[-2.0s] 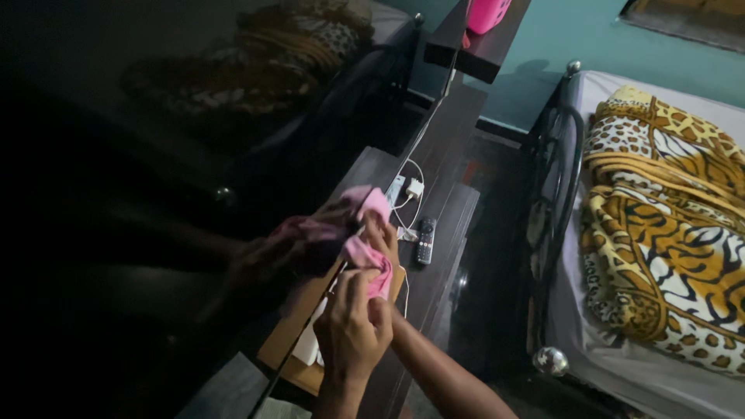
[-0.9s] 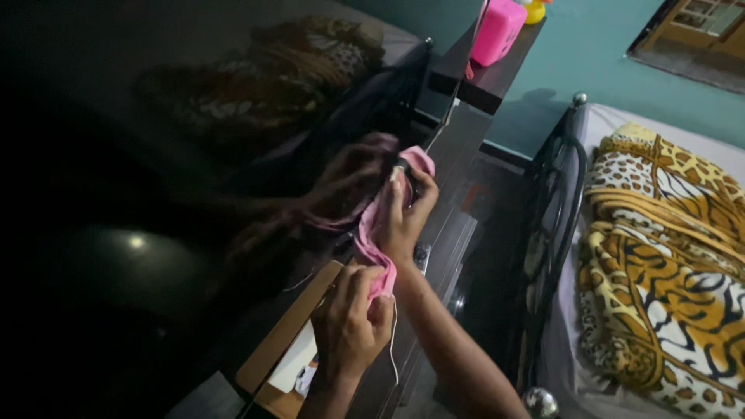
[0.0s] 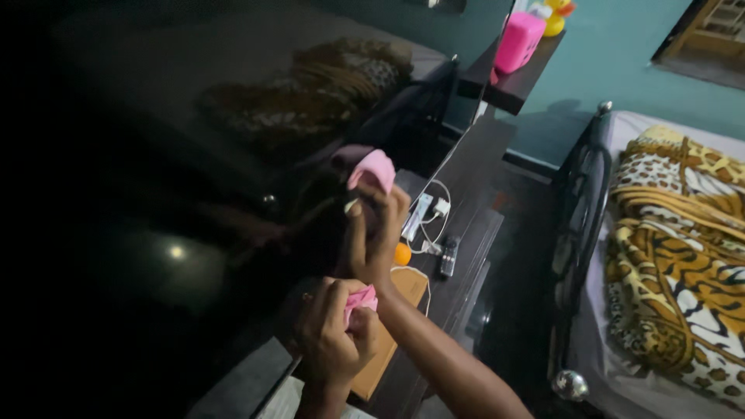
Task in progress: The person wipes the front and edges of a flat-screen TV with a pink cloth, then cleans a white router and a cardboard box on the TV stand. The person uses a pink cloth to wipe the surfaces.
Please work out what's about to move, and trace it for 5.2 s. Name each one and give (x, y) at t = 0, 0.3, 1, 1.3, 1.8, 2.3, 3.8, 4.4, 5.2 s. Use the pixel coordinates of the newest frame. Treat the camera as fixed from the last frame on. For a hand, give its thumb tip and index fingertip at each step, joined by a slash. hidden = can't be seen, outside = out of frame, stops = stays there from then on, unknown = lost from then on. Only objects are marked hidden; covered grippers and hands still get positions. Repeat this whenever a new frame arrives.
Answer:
pink cloth: (371, 172) (392, 194) (333, 118) (372, 155) (356, 153) (278, 12) (224, 47) hidden (12, 376)
left hand: (362, 303)/(361, 288) (394, 248)/(392, 232) (346, 254)/(344, 251) (385, 212)/(381, 209) (359, 214)/(355, 199) (319, 218)/(312, 203) (247, 153)/(232, 123) outside outside
right hand: (355, 205)/(362, 188) (418, 149)/(432, 137) (320, 160)/(322, 139) (403, 104)/(413, 87) (383, 71)/(389, 49) (291, 79)/(290, 45) outside outside unknown

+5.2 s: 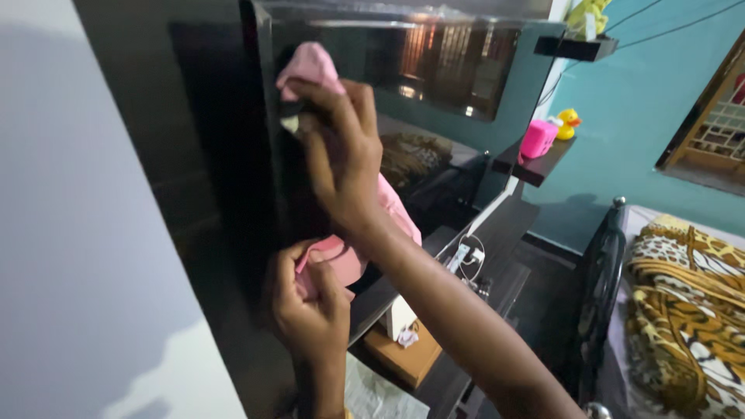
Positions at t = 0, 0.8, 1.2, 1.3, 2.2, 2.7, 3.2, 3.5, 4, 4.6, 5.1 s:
pink cloth: (390, 207) (343, 276) (343, 236) (333, 268) (361, 242) (377, 349) (376, 297) (411, 280) (361, 321) (405, 311) (348, 384)
left hand: (316, 252)/(320, 248) (330, 363)/(332, 355) (318, 388)/(319, 371) (290, 388)/(281, 366) (310, 346)/(295, 331) (308, 351)/(295, 335) (304, 362)/(306, 347) (306, 361)/(303, 345) (307, 359)/(305, 348) (308, 365)/(300, 348) (313, 366)/(313, 350)
right hand: (310, 125)/(302, 89) (354, 290)/(341, 276) (325, 287)/(323, 252) (319, 320)/(311, 291) (339, 287)/(347, 252) (408, 268)/(426, 247) (361, 331)/(366, 306) (394, 307)/(405, 281) (355, 351)/(364, 337) (396, 332)/(407, 318) (340, 413)/(350, 393)

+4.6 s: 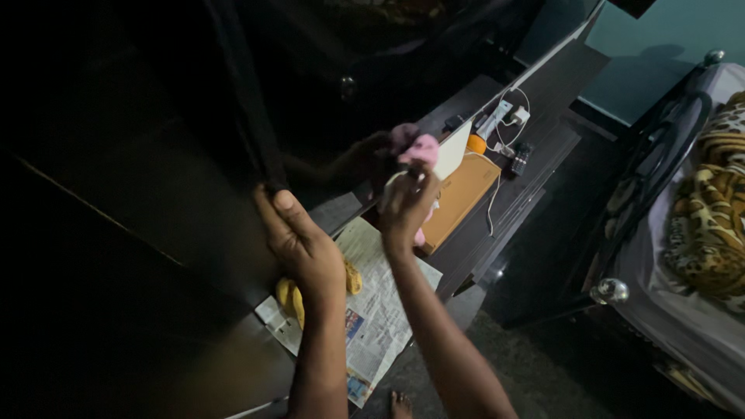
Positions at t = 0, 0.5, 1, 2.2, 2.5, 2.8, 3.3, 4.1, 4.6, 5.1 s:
pink cloth: (419, 154) (344, 225) (390, 216) (415, 42) (309, 114) (388, 78) outside outside outside outside
left hand: (283, 198)/(279, 179) (291, 200)/(296, 183) (285, 200)/(287, 184) (275, 196)/(270, 180) (272, 189)/(274, 170) (281, 169)/(222, 118) outside outside outside outside
right hand: (405, 177)/(420, 162) (335, 251)/(346, 234) (421, 163)/(433, 149) (389, 94)/(401, 59) (321, 175)/(312, 137) outside unknown

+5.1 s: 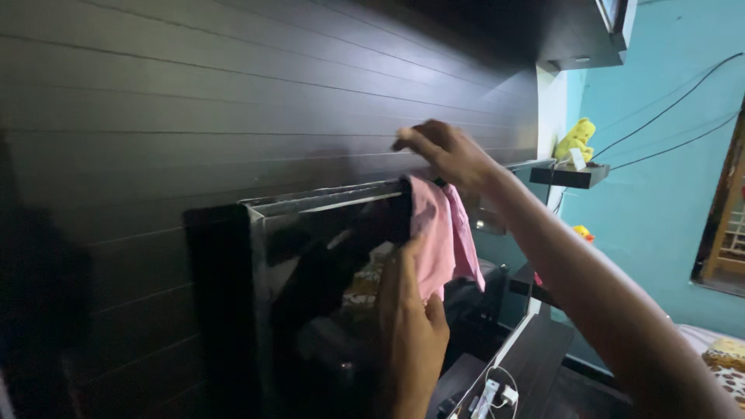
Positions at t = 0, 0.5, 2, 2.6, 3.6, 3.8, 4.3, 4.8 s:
pink cloth: (440, 233) (471, 203) (472, 199) (417, 205) (462, 201) (479, 193) (515, 189) (499, 199)
left hand: (439, 300)/(419, 244) (476, 253)/(461, 233) (353, 181)/(338, 185) (345, 182)/(331, 188) (403, 146)/(381, 137) (407, 151)/(384, 194) (407, 159)/(389, 210) (450, 161)/(430, 199)
right hand: (401, 133)/(399, 147) (461, 152)/(441, 145) (406, 179)/(406, 177) (331, 200)/(325, 199) (403, 174)/(400, 176) (420, 167)/(426, 181) (475, 172)/(474, 180) (449, 169)/(451, 175)

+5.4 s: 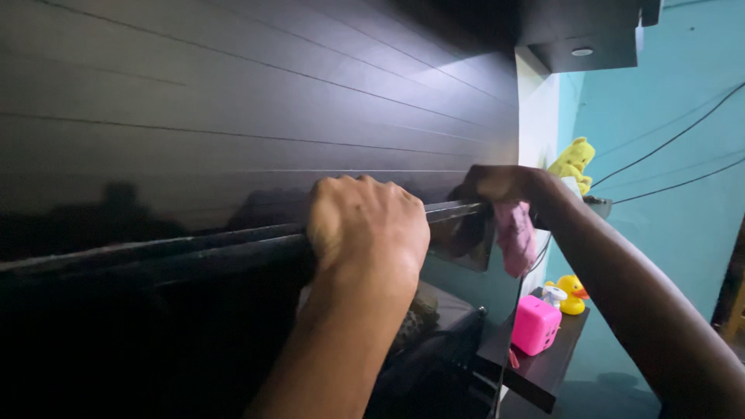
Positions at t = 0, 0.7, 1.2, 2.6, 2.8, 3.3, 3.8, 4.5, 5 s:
pink cloth: (514, 235) (494, 239) (516, 233) (534, 212) (538, 218) (535, 197) (532, 175) (527, 194) (529, 200)
left hand: (385, 236)/(365, 237) (410, 201)/(399, 216) (370, 211)/(342, 255) (419, 206)/(408, 217) (424, 209)/(410, 221) (420, 180)/(395, 218) (412, 178)/(384, 231) (415, 193)/(396, 222) (466, 170)/(428, 213)
right hand: (472, 207)/(456, 201) (438, 198)/(433, 192) (467, 199)/(465, 203) (484, 200)/(486, 204) (475, 197)/(479, 202) (430, 191)/(427, 205) (453, 198)/(466, 198) (464, 187)/(471, 194) (489, 174)/(481, 181)

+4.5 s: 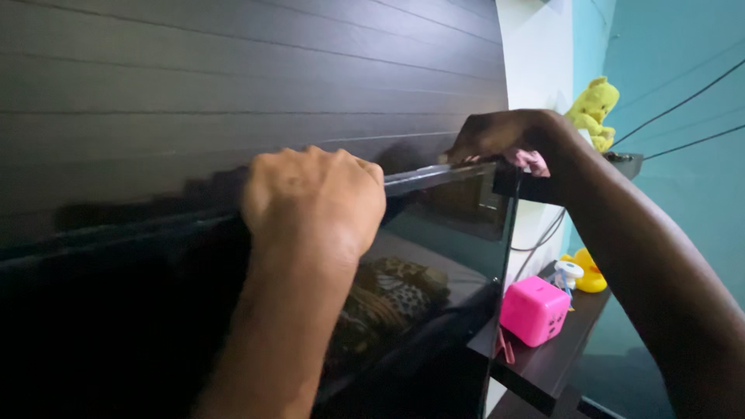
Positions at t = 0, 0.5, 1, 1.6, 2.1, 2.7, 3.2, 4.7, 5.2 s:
pink cloth: (530, 162) (528, 170) (472, 146) (480, 242) (471, 281) (460, 326) (454, 372) (422, 358) (463, 356)
left hand: (344, 177)/(325, 216) (422, 137)/(377, 199) (477, 136)/(427, 165) (491, 138)/(460, 144) (502, 296)/(502, 227) (478, 290)/(487, 232) (474, 315)/(487, 259) (465, 335)/(465, 299) (470, 336)/(467, 296)
right hand: (447, 157)/(460, 166) (473, 140)/(467, 150) (494, 148)/(472, 144) (448, 222)/(431, 226) (424, 295)/(410, 308) (439, 290)/(426, 291) (408, 353)/(393, 357) (389, 348)/(382, 358) (423, 312)/(401, 314)

